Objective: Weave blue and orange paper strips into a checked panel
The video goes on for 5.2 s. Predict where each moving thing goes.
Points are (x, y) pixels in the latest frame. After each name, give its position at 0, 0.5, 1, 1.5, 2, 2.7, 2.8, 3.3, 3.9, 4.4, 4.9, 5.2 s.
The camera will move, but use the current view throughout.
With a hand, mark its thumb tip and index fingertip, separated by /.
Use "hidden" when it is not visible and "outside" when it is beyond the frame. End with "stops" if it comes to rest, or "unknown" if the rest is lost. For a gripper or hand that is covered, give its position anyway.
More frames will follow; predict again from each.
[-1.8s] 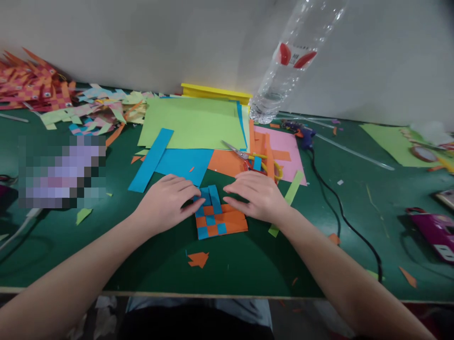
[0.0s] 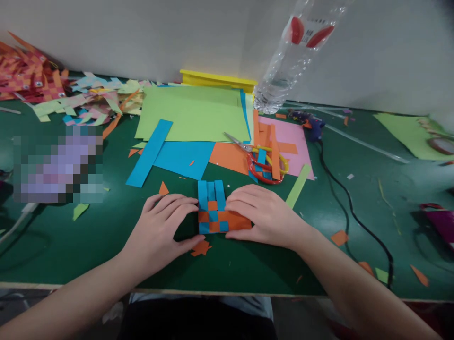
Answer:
left hand: (199, 229)/(198, 214) (200, 229)/(199, 216) (200, 228)/(199, 214) (201, 231)/(198, 214) (201, 231)/(202, 210) (202, 231)/(209, 206) (201, 230)/(207, 206) (207, 247)/(221, 217) (205, 244)/(221, 224) (205, 242)/(221, 224) (202, 235)/(218, 223) (201, 233)/(216, 223)
right hand: (226, 237)/(225, 212) (226, 236)/(225, 213) (226, 236)/(226, 212) (225, 238)/(222, 211) (222, 242)/(209, 213) (223, 245)/(213, 218) (228, 242)/(216, 212) (237, 228)/(228, 212) (237, 227)/(228, 213) (239, 226)/(230, 213) (234, 229)/(225, 219) (230, 229)/(224, 222)

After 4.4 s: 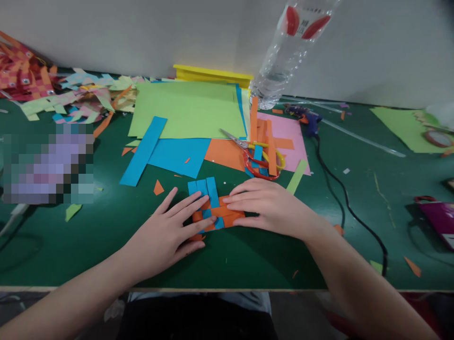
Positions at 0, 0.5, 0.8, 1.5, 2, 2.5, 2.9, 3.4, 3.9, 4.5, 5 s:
left hand: (201, 239)/(217, 222) (197, 233)/(214, 220) (196, 231)/(212, 220) (194, 227)/(210, 217) (194, 228)/(210, 217) (194, 228)/(210, 217) (192, 225)/(210, 215) (196, 226)/(208, 206) (200, 210)/(213, 191) (202, 214)/(214, 194) (196, 201)/(207, 184)
right hand: (235, 223)/(225, 210) (229, 226)/(220, 216) (225, 226)/(219, 219) (228, 226)/(224, 219) (228, 225)/(229, 224) (229, 223)/(227, 220) (225, 222)/(219, 213) (226, 222)/(217, 204) (225, 223)/(218, 207) (226, 222)/(218, 204) (224, 221)/(215, 198)

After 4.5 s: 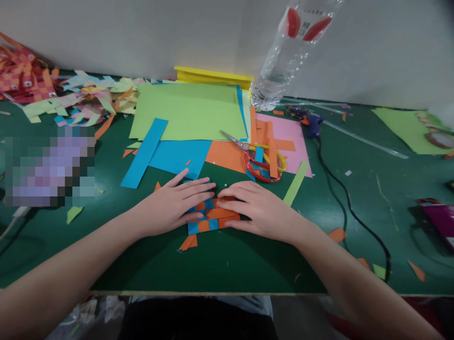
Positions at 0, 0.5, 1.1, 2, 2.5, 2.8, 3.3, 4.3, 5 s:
left hand: (203, 216)/(215, 196) (197, 204)/(208, 187) (187, 196)/(196, 193) (195, 210)/(200, 197) (198, 236)/(199, 203) (197, 233)/(199, 201) (198, 232)/(200, 203) (202, 222)/(201, 210) (202, 222)/(201, 210)
right hand: (227, 225)/(219, 206) (225, 224)/(216, 200) (220, 227)/(212, 201) (222, 231)/(214, 202) (223, 235)/(216, 207) (224, 234)/(216, 210) (223, 232)/(216, 210) (222, 230)/(219, 215) (225, 229)/(219, 213)

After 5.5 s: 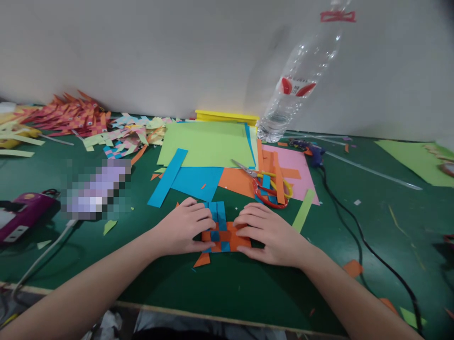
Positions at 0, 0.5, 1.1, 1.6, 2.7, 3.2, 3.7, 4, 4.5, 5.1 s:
purple hot glue gun: (311, 150) (311, 150) (311, 150) (311, 150) (313, 149) (323, 149) (305, 159) (291, 167) (283, 177) (289, 174)
left hand: (215, 243)/(213, 231) (215, 243)/(214, 231) (215, 243)/(215, 232) (197, 202)/(198, 202) (199, 197)/(196, 200) (198, 198)/(197, 199) (196, 198)/(197, 199) (202, 207)/(202, 205) (223, 233)/(230, 236) (227, 223)/(246, 228)
right hand: (238, 249)/(234, 238) (238, 249)/(237, 240) (241, 240)/(247, 240) (294, 180)/(289, 182) (310, 158)/(318, 156) (323, 154)/(331, 156) unknown

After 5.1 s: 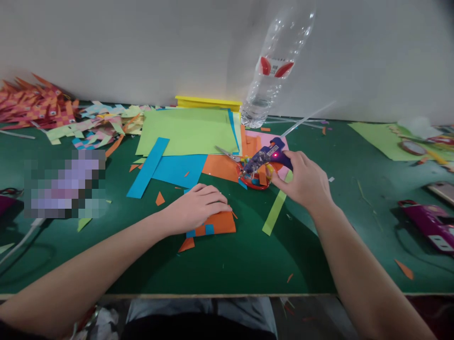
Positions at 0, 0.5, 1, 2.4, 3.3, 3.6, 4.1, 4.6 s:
purple hot glue gun: (270, 155) (268, 155) (268, 155) (266, 157) (265, 158) (264, 158) (265, 158) (250, 165)
left hand: (210, 206)/(230, 210) (212, 211)/(235, 216) (216, 214)/(238, 218) (219, 216)/(239, 216) (218, 214)/(235, 217) (218, 213)/(228, 218) (216, 216)/(217, 219) (186, 219)/(200, 219)
right hand: (273, 172)/(280, 155) (273, 172)/(280, 155) (272, 173)/(279, 156) (271, 174)/(277, 156) (270, 175)/(276, 156) (271, 175)/(277, 156) (271, 175)/(276, 156) (258, 182)/(261, 160)

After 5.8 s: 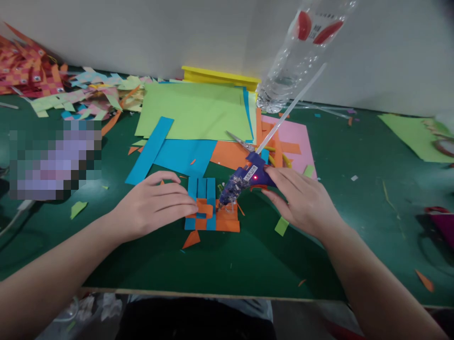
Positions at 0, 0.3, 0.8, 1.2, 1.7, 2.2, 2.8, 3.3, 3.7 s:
purple hot glue gun: (249, 176) (248, 176) (246, 177) (247, 178) (250, 178) (248, 176) (245, 178) (248, 176) (259, 172)
right hand: (265, 189)/(264, 170) (265, 189)/(262, 171) (263, 190)/(260, 173) (265, 191)/(261, 173) (268, 190)/(264, 174) (267, 189)/(262, 172) (264, 189)/(258, 172) (265, 191)/(264, 173) (275, 188)/(273, 168)

